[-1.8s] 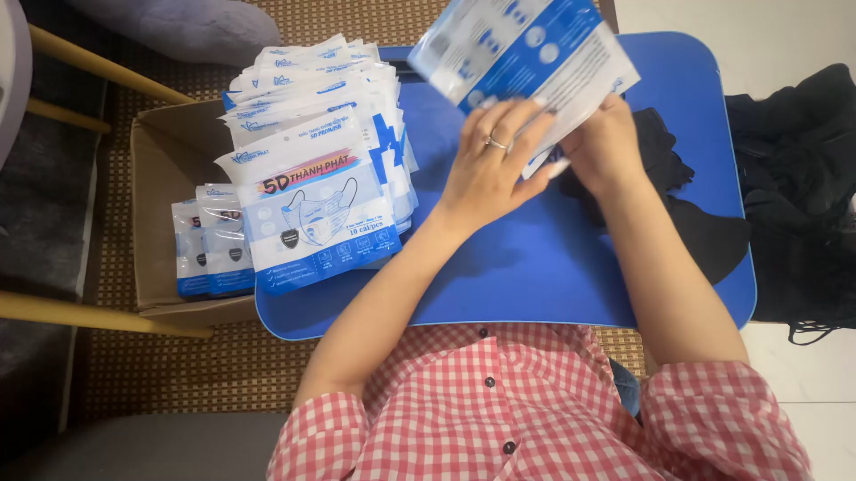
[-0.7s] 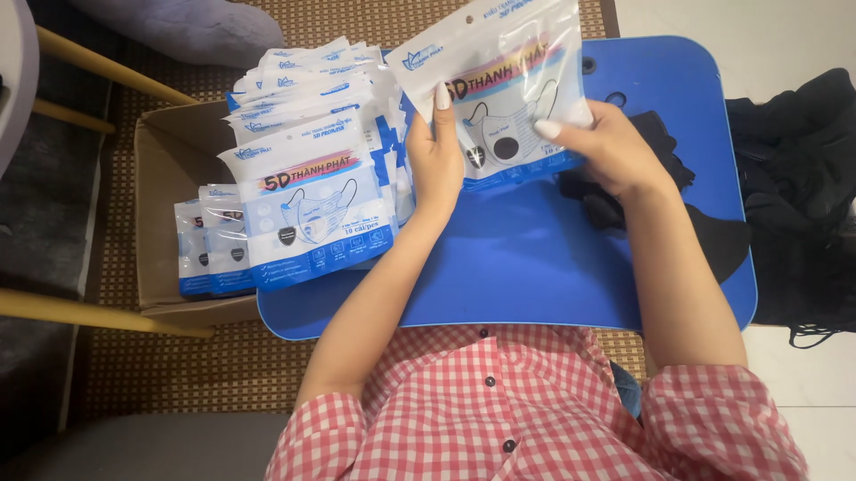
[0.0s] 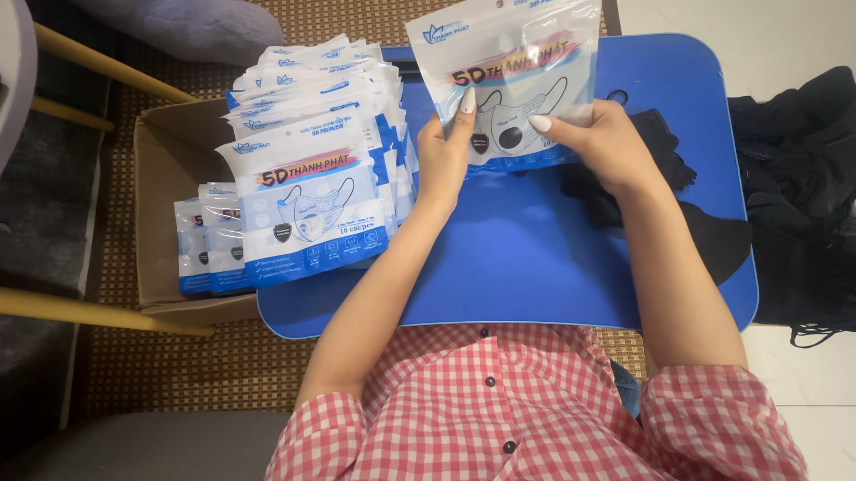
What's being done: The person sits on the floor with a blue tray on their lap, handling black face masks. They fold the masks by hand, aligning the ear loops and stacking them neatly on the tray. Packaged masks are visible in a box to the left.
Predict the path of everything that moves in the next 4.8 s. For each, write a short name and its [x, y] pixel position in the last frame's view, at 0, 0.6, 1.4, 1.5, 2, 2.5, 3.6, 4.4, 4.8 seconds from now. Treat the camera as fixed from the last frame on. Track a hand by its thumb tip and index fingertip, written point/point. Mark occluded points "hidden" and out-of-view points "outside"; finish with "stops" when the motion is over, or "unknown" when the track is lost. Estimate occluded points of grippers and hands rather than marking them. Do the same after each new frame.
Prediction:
white and blue 5D mask packet: [508, 80] [530, 114] [528, 89] [510, 82] [459, 95] [84, 212] [206, 245] stops
stack of black face masks: hidden hidden hidden hidden hidden [513, 131] [513, 131] [492, 113] [486, 92]
black face mask: hidden hidden hidden hidden hidden hidden [609, 148] [654, 72] [623, 58]
left hand: [470, 100]/[476, 98] [489, 113]/[481, 98] [512, 118]/[510, 103] [499, 110]/[501, 99] [463, 159]/[450, 137] [104, 245]/[57, 238] [392, 148]/[397, 108] [485, 125]/[472, 126] [475, 110]/[482, 93]
right hand: [533, 123]/[526, 112] [555, 111]/[551, 82] [561, 94]/[548, 96] [554, 97]/[544, 104] [580, 81]/[557, 83] [565, 78]/[541, 88] [598, 193]/[610, 126] [710, 34]/[689, 33] [671, 44]/[669, 70]

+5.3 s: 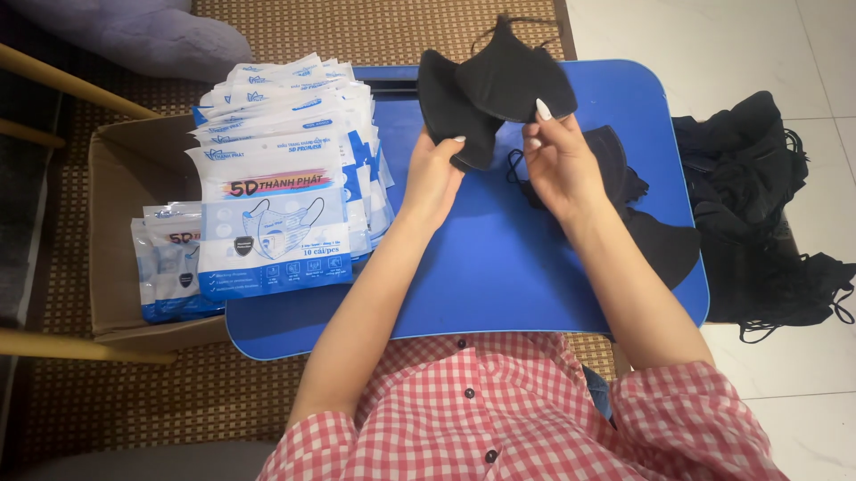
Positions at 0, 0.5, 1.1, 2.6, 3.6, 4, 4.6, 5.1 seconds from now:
stack of black face masks: [455, 114] [444, 116] [437, 113] [439, 114] [482, 118] [454, 109] [451, 112] [460, 124]
black face mask: [515, 80] [469, 104] hidden hidden hidden hidden hidden hidden
black face mask: [602, 163] [602, 163] [574, 155] hidden hidden hidden hidden hidden
black face mask: [663, 247] [663, 247] [663, 247] [663, 247] [663, 247] [663, 247] [608, 201] [544, 120]
left hand: [468, 135]/[453, 104] [448, 117]/[430, 113] [432, 120]/[416, 122] [441, 122]/[433, 122] [483, 129]/[477, 118] [452, 114]/[447, 108] [450, 116]/[442, 111] [460, 125]/[445, 126]
right hand: [537, 110]/[550, 112] [528, 120]/[533, 118] [579, 114]/[596, 123] [577, 186]/[616, 156] [569, 94]/[561, 82] [622, 217]/[669, 187] [621, 184]/[630, 164] [565, 88]/[569, 81]

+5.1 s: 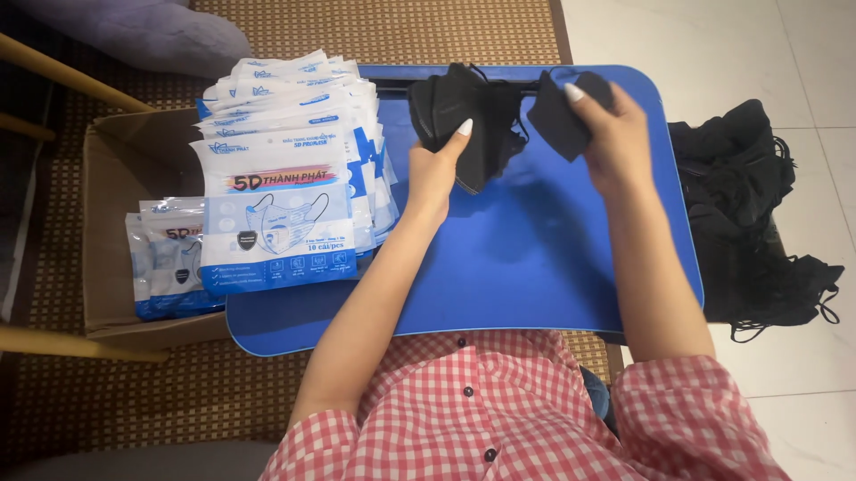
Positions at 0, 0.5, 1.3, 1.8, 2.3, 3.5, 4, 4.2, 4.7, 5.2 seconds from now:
stack of black face masks: [465, 123] [468, 125] [510, 148] [506, 137] [511, 142] [525, 145] [518, 150] [523, 154] stops
black face mask: [567, 114] [579, 83] hidden hidden hidden hidden hidden hidden hidden hidden
left hand: [467, 123]/[451, 125] [471, 126]/[448, 124] [509, 147]/[509, 131] [515, 162]/[507, 116] [510, 155]/[510, 127] [516, 153]/[514, 131] [518, 157]/[513, 132] [520, 161]/[516, 135] [517, 159]/[513, 130] [514, 161]/[508, 132]
right hand: [571, 90]/[574, 83] [595, 96]/[607, 85] [573, 161]/[556, 175] [531, 137]/[523, 105] [552, 125]/[534, 104] [580, 107]/[581, 111] [549, 129]/[553, 127] [556, 124]/[560, 113] [566, 112]/[553, 110] [572, 122]/[565, 103]

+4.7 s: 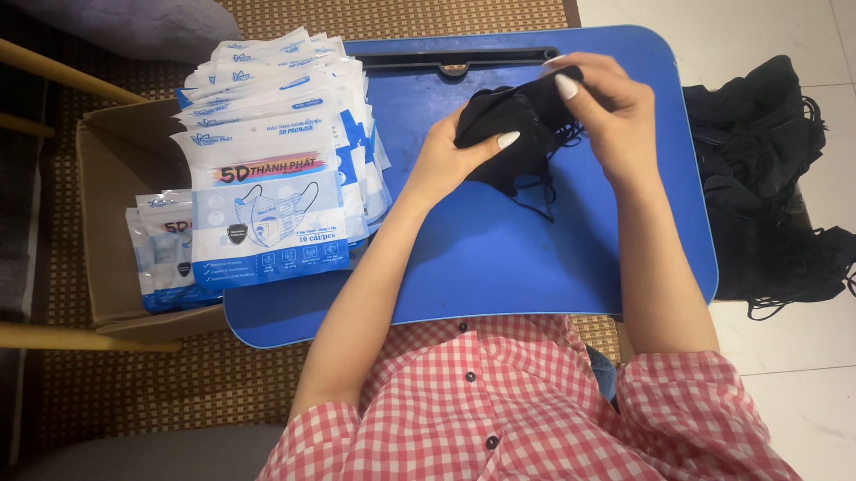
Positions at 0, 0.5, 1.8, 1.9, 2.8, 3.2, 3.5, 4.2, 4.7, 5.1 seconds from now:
stack of black face masks: [516, 131] [516, 133] [499, 104] [504, 106] [503, 110] [507, 114] [489, 108] [471, 106] stops
left hand: [510, 136]/[506, 104] [507, 139]/[501, 106] [488, 112]/[488, 85] [488, 109]/[495, 88] [482, 107]/[486, 88] [489, 112]/[492, 90] [470, 100]/[474, 92] [453, 94]/[455, 90] [452, 94]/[457, 94] [458, 97]/[451, 86]
right hand: [561, 81]/[547, 79] [568, 91]/[561, 70] [514, 118]/[527, 94] [513, 118]/[521, 98] [564, 77]/[567, 80] [546, 91]/[561, 95] [614, 49]/[622, 65] [622, 45]/[629, 36] [596, 53]/[620, 82] [629, 63]/[655, 25]

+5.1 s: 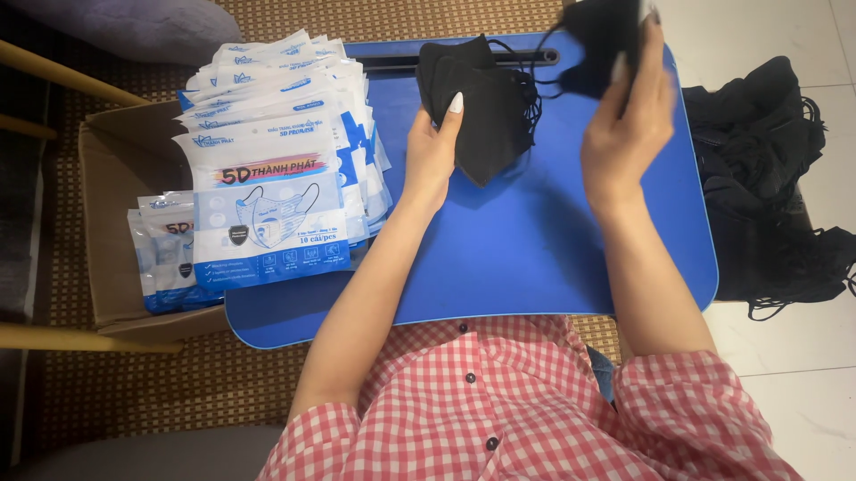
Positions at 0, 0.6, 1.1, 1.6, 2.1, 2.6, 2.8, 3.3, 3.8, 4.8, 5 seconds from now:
stack of black face masks: [477, 107] [471, 97] [495, 118] [504, 123] [513, 126] [526, 133] [528, 140] [496, 113] [463, 94] [458, 89] [467, 92]
left hand: [459, 99]/[451, 88] [455, 98]/[454, 81] [505, 131]/[498, 102] [501, 127]/[496, 104] [503, 129]/[495, 98] [532, 174]/[512, 116] [513, 155]/[510, 116] [464, 95]/[483, 101] [463, 102]/[454, 81] [457, 103]/[458, 94] [467, 108]/[469, 98]
right hand: [628, 65]/[654, 28] [500, 130]/[482, 105] [530, 107]/[529, 59] [550, 86]/[542, 81] [567, 78]/[563, 73] [583, 78]/[577, 73] [637, 64]/[635, 53] [575, 79]/[568, 68] [483, 136]/[510, 81] [570, 95]/[590, 55] [541, 115]/[542, 63]

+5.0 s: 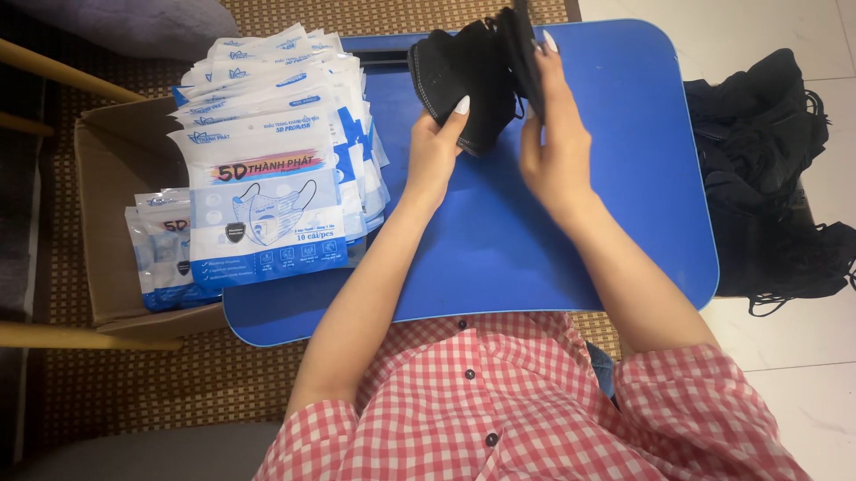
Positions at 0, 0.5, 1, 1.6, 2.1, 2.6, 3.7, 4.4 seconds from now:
stack of black face masks: [465, 86] [477, 83] [508, 99] [491, 99] [498, 111] [477, 95] [502, 107] [495, 87]
left hand: [465, 102]/[467, 92] [454, 93]/[487, 74] [510, 129]/[498, 85] [492, 118]/[489, 82] [483, 139]/[500, 92] [477, 99]/[472, 90] [473, 134]/[464, 99] [464, 97]/[464, 82]
right hand: [540, 109]/[541, 55] [472, 146]/[478, 88] [557, 72]/[541, 54] [484, 144]/[537, 53] [488, 127]/[510, 66] [495, 117]/[526, 50] [509, 134]/[523, 77] [562, 69]/[553, 106]

